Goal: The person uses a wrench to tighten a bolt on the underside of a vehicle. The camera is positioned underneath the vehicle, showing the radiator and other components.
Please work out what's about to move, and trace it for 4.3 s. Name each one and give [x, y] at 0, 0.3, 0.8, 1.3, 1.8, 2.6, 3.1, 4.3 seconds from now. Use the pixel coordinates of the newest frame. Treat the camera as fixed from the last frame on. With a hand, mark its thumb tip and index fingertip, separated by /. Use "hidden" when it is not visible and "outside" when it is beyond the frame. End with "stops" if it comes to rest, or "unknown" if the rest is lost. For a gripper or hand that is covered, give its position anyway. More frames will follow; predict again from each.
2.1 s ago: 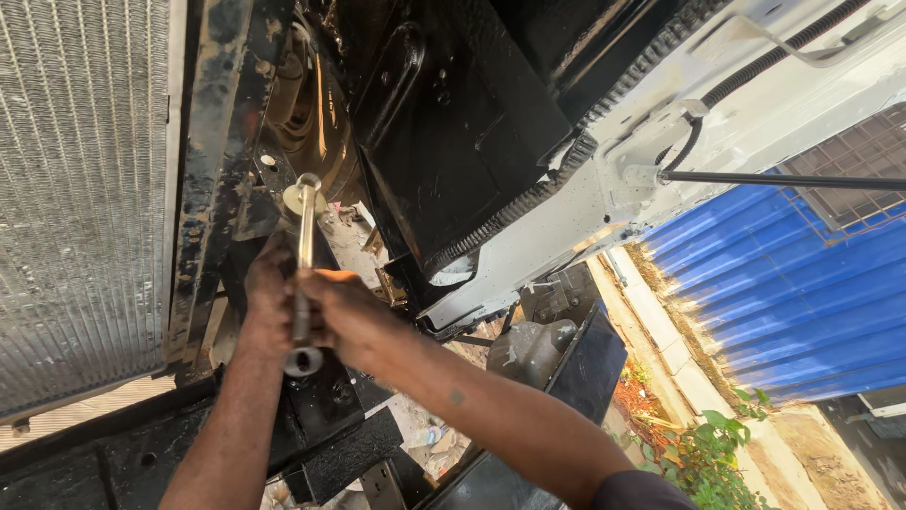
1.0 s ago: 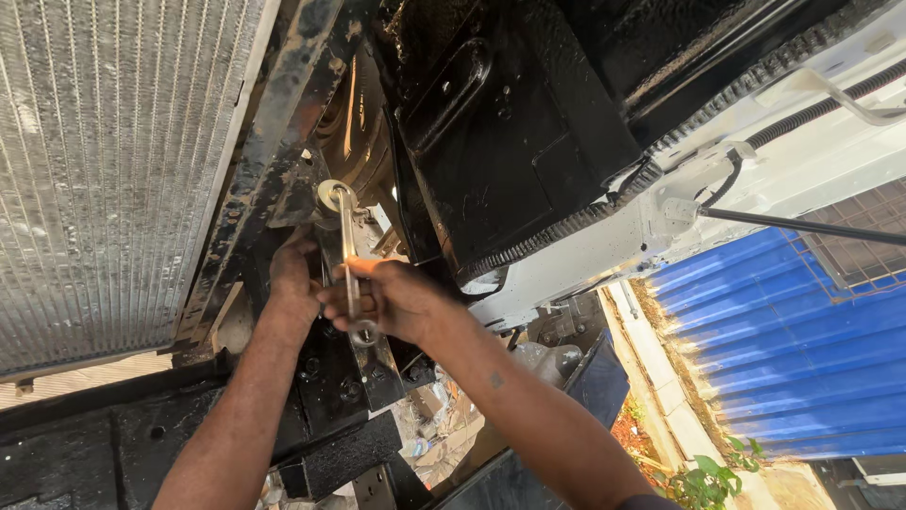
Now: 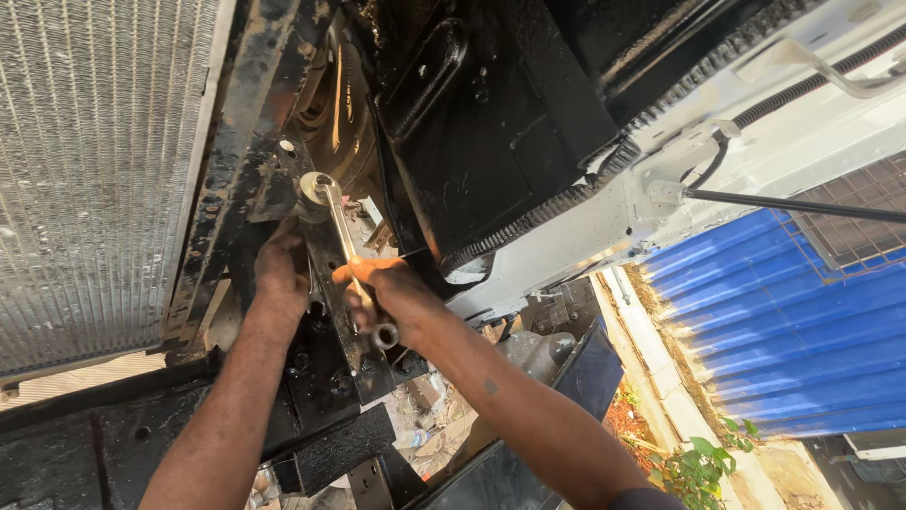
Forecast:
long silver ring wrench: [353, 262] [365, 257] [309, 256] [319, 267] [355, 261] [249, 255] [340, 273] [357, 265]
left hand: [298, 241]/[296, 217] [296, 243]/[296, 217] [303, 238]/[327, 222] [292, 250]/[302, 226] [291, 244]/[296, 216] [278, 249]/[284, 236] [286, 249]/[289, 222] [285, 252]/[289, 228]
right hand: [355, 270]/[335, 281] [368, 261]/[348, 270] [304, 246]/[288, 263] [318, 267]/[303, 287] [353, 264]/[333, 275] [253, 237]/[243, 248] [332, 278]/[318, 290] [356, 289]/[347, 228]

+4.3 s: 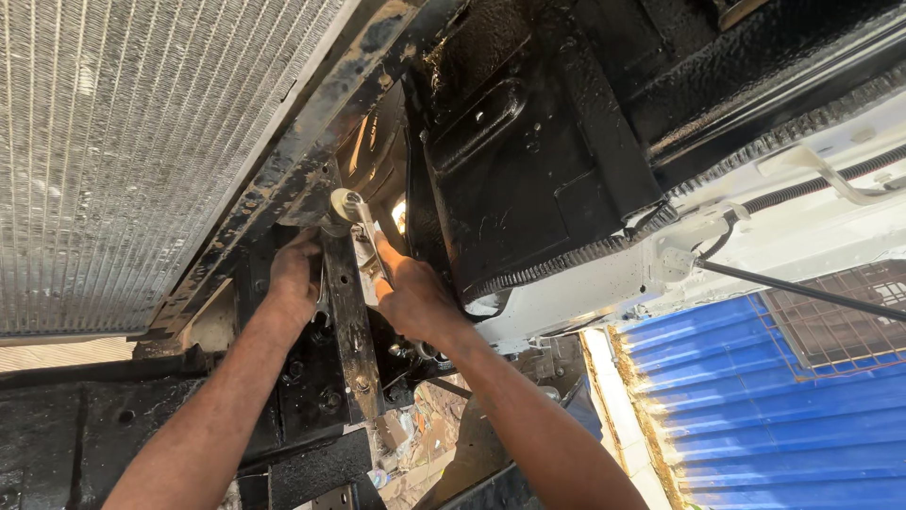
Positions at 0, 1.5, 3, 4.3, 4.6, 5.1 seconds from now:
long silver ring wrench: [385, 269] [347, 261] [380, 273] [357, 262] [382, 277] [384, 277]
left hand: [314, 247]/[319, 225] [310, 236]/[328, 222] [315, 244]/[325, 220] [315, 247]/[326, 231] [323, 247]/[331, 225] [401, 246]/[412, 240]
right hand: [380, 291]/[381, 233] [346, 261]/[328, 260] [365, 272]/[371, 221] [348, 296]/[325, 309] [381, 311]/[363, 322] [471, 284]/[451, 288]

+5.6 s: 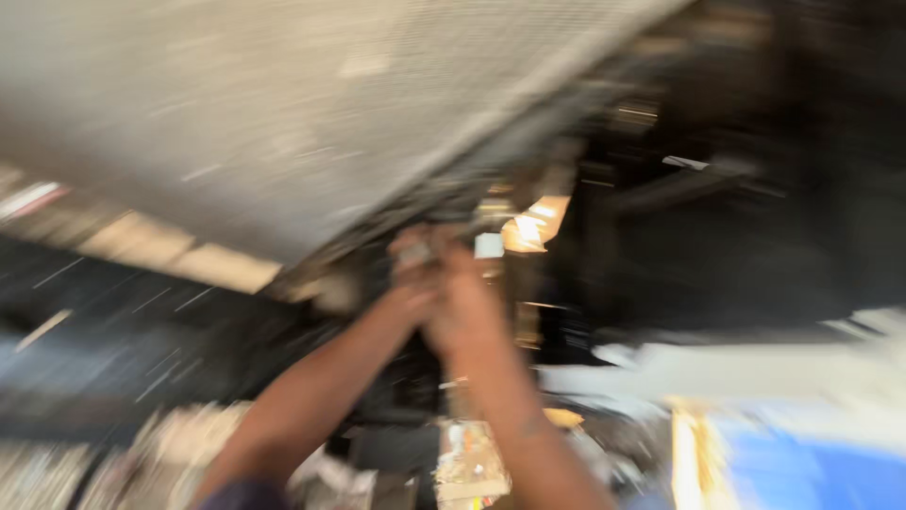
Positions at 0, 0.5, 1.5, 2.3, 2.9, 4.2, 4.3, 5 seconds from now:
long silver ring wrench: [418, 295] [420, 295] [387, 286] [421, 297] [428, 296] [434, 278] [435, 277] [407, 291]
left hand: [463, 263]/[473, 248] [365, 259]/[372, 235] [351, 263]/[361, 243] [363, 257]/[372, 234] stops
right hand: [436, 245]/[415, 246] [418, 321]/[403, 336] [376, 293]/[362, 315] [417, 312]/[405, 336] [440, 333]/[416, 322] [472, 369]/[461, 327] [472, 364]/[457, 318] [426, 383]/[417, 372]

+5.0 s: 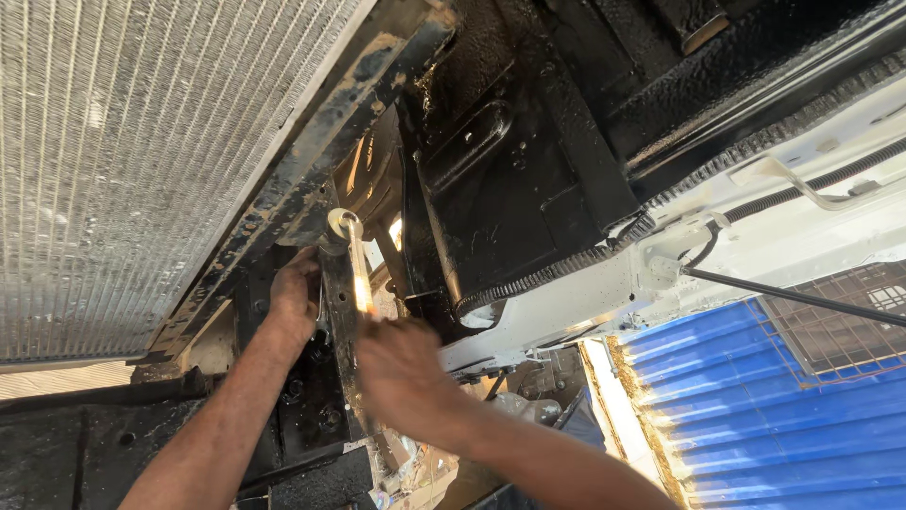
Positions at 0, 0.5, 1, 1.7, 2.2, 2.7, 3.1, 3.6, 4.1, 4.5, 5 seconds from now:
long silver ring wrench: [362, 290] [336, 293] [293, 274] [335, 282] [378, 288] [388, 289] [391, 284] [390, 283] [349, 295] [368, 302] [350, 299]
right hand: [389, 374]/[379, 366] [323, 367]/[343, 320] [249, 319]/[257, 293] [310, 332]/[311, 326] [374, 360]/[371, 359] [429, 362]/[400, 335] [445, 359]/[416, 336] [440, 355]/[417, 328] [380, 385]/[345, 350] [408, 388]/[362, 339] [342, 364]/[330, 330]

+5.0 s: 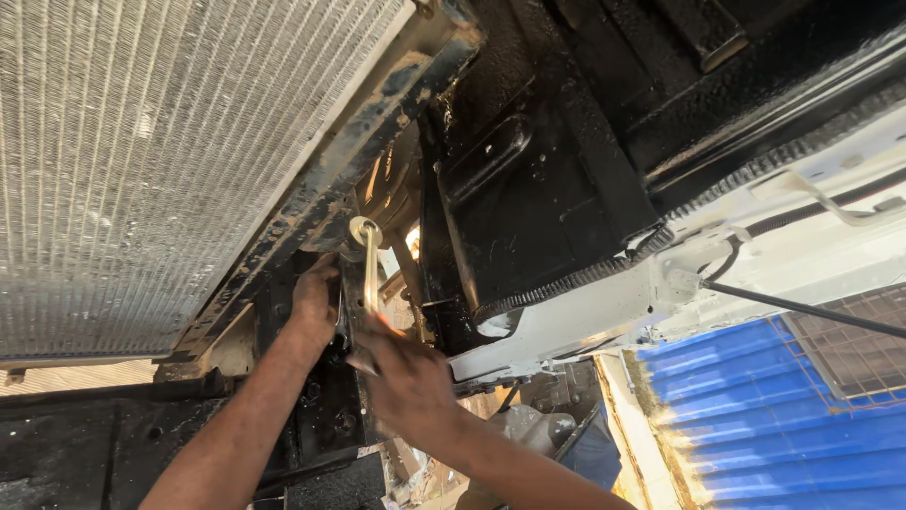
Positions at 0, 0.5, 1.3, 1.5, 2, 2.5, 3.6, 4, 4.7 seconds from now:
long silver ring wrench: [371, 295] [339, 262] [385, 289] [370, 288] [332, 260] [328, 258] [408, 286] [408, 284] [409, 276]
left hand: [332, 270]/[337, 248] [331, 286]/[346, 273] [332, 267]/[339, 248] [332, 268]/[341, 252] [336, 277]/[353, 279] [308, 257]/[321, 263] [345, 259]/[357, 234] [341, 259]/[353, 235] [340, 262]/[350, 240]
right hand: [361, 358]/[351, 324] [296, 294]/[306, 290] [401, 356]/[388, 338] [363, 342]/[350, 302] [271, 307]/[319, 258] [329, 256]/[317, 251] [407, 279]/[406, 262] [391, 260]/[391, 220] [400, 254]/[394, 230]

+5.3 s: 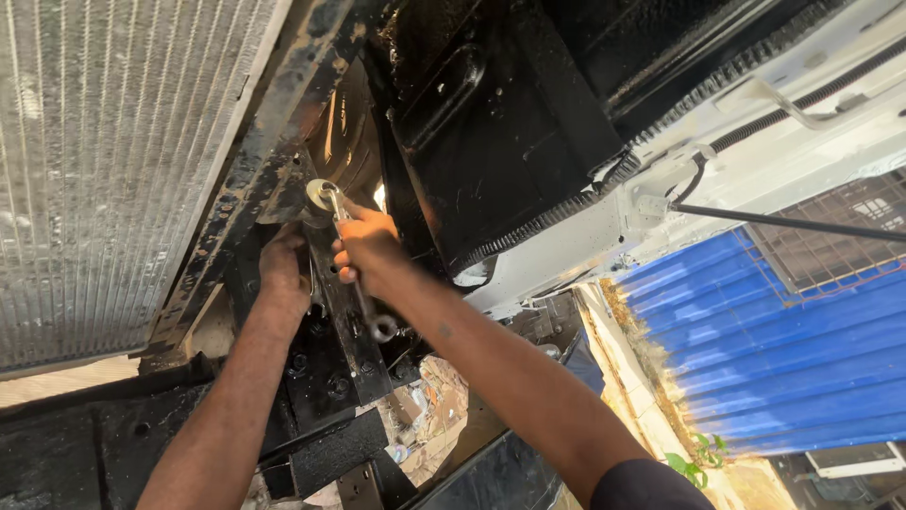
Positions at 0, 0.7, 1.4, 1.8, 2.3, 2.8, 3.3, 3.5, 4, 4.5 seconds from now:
long silver ring wrench: [355, 259] [327, 265] [350, 266] [370, 260] [339, 263] [313, 259] [369, 267] [376, 265] [378, 262] [344, 266]
left hand: [299, 238]/[310, 212] [303, 246]/[311, 223] [301, 241]/[314, 216] [302, 241]/[313, 215] [299, 241]/[310, 220] [300, 242]/[310, 233] [304, 241]/[315, 217] stops
right hand: [340, 227]/[335, 194] [327, 223]/[317, 229] [344, 220]/[337, 239] [355, 223]/[348, 242] [335, 219]/[328, 224] [324, 214]/[315, 216] [350, 223]/[345, 237] [357, 224]/[346, 234] [355, 221]/[348, 231] [337, 211]/[327, 221]

